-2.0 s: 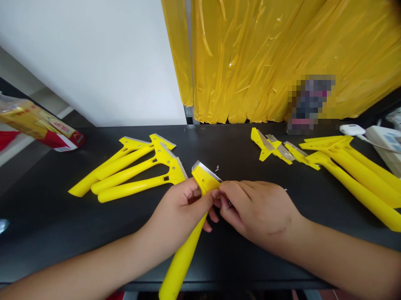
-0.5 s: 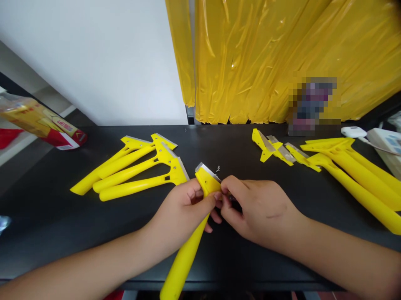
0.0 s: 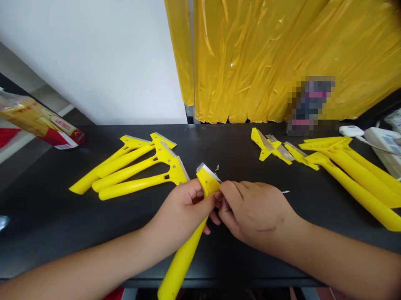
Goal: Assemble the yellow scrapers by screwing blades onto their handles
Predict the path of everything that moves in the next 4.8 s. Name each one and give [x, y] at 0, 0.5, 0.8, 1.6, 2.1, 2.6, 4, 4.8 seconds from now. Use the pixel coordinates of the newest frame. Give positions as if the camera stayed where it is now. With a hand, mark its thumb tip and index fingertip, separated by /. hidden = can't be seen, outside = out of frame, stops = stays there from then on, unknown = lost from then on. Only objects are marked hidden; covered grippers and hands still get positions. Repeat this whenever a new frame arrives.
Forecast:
yellow scraper: [197, 229] [197, 230] [194, 224] [215, 204] [226, 234] [211, 238] [184, 208] [191, 228]
small screwdriver: [263, 195] [260, 202] [243, 193] hidden hidden hidden hidden hidden
left hand: [226, 194]/[221, 203] [225, 193]/[220, 204] [223, 191]/[219, 196] [205, 208]/[230, 200] [252, 263]/[249, 226] [240, 212]/[246, 245] [204, 172]/[212, 195] [212, 192]/[215, 216]
right hand: [224, 199]/[227, 203] [223, 200]/[227, 203] [236, 193]/[239, 194] [230, 187]/[240, 204] [232, 214]/[247, 219] [228, 186]/[231, 197] [231, 187]/[223, 190] [223, 189]/[232, 195]

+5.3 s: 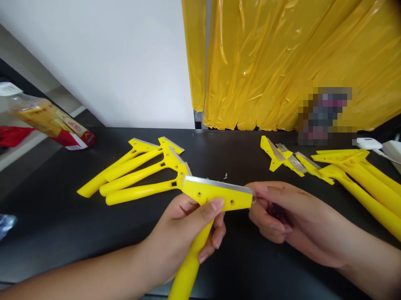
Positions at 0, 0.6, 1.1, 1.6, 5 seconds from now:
yellow scraper: [200, 238] [200, 234] [195, 224] [193, 227] [196, 236]
small screwdriver: hidden [268, 193] [271, 199] [274, 206] [300, 224]
left hand: [223, 197]/[221, 227] [224, 193]/[229, 215] [217, 185]/[215, 211] [217, 188]/[215, 212] [222, 194]/[220, 220]
right hand: [252, 186]/[261, 216] [241, 199]/[253, 207] [264, 164]/[258, 185] [252, 200]/[264, 214] [295, 238]/[289, 231]

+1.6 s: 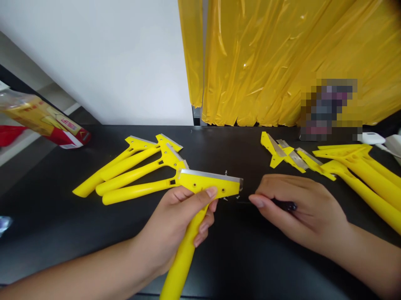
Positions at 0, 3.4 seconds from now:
yellow scraper: [192, 227] [196, 236]
small screwdriver: [276, 204] [305, 224]
left hand: [217, 186]/[214, 211] [222, 192]/[220, 220]
right hand: [253, 198]/[266, 212] [300, 239]/[293, 232]

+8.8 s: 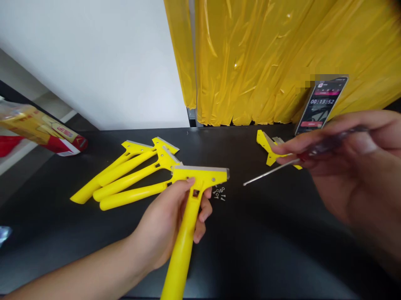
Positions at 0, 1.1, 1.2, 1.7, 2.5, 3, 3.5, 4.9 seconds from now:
yellow scraper: [189, 221] [211, 240] [217, 248] [223, 259] [222, 259] [225, 263] [221, 254] [213, 233]
small screwdriver: [307, 155] [250, 192] [248, 194] [257, 197] [257, 198] [256, 205] [258, 196] [247, 188]
small silver screw: [214, 179] [256, 226] [263, 243] [270, 258] [272, 265] [275, 274] [268, 257] [250, 221]
left hand: [200, 180]/[212, 195] [225, 200]/[232, 222] [233, 212]/[239, 227] [244, 228]/[248, 243] [242, 229]/[247, 244] [245, 234]/[249, 252] [241, 226]/[247, 239] [230, 204]/[229, 211]

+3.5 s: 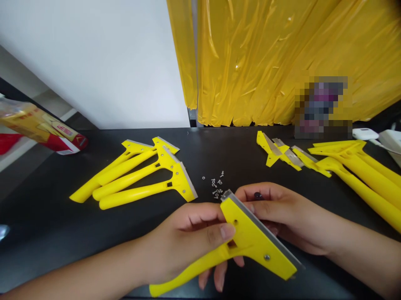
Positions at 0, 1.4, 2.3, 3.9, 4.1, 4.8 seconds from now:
yellow scraper: [221, 254] [213, 233] [192, 205] [204, 222] [205, 227] [206, 229]
small screwdriver: [258, 197] [246, 189] [263, 168] hidden [291, 200] [285, 202]
small silver screw: [267, 257] [249, 221] [222, 176] [238, 198] [241, 206] [243, 208]
left hand: [240, 226]/[246, 240] [230, 204]/[228, 211] [199, 172]/[197, 177] [212, 183]/[217, 191] [215, 186]/[220, 197] [217, 188]/[221, 200]
right hand: [239, 206]/[240, 219] [230, 204]/[238, 206] [252, 169]/[248, 170] unknown

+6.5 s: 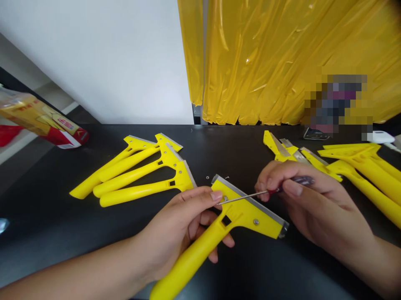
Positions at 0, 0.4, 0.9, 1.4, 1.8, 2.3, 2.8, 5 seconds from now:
small screwdriver: [276, 189] [261, 183] [296, 199] [295, 226] [297, 225] [297, 224] [302, 227] [384, 166]
small silver screw: [256, 222] [259, 225] [248, 208] [248, 208] [248, 207] [247, 211] stops
small silver screw: [226, 198] [226, 199] [221, 192] [221, 193] [222, 192] [220, 192] [221, 194] [315, 250]
left hand: [223, 193]/[230, 204] [222, 193]/[233, 204] [219, 187]/[224, 198] [221, 187]/[227, 198] [221, 186]/[228, 198] [220, 188]/[224, 201] [220, 187]/[224, 201] [226, 193]/[227, 206]
right hand: [283, 187]/[273, 191] [275, 171]/[265, 182] [303, 206]/[289, 199] [292, 240]/[277, 228] [297, 236]/[278, 227] [296, 241]/[279, 225] [296, 241]/[281, 226] [335, 204]/[316, 185]

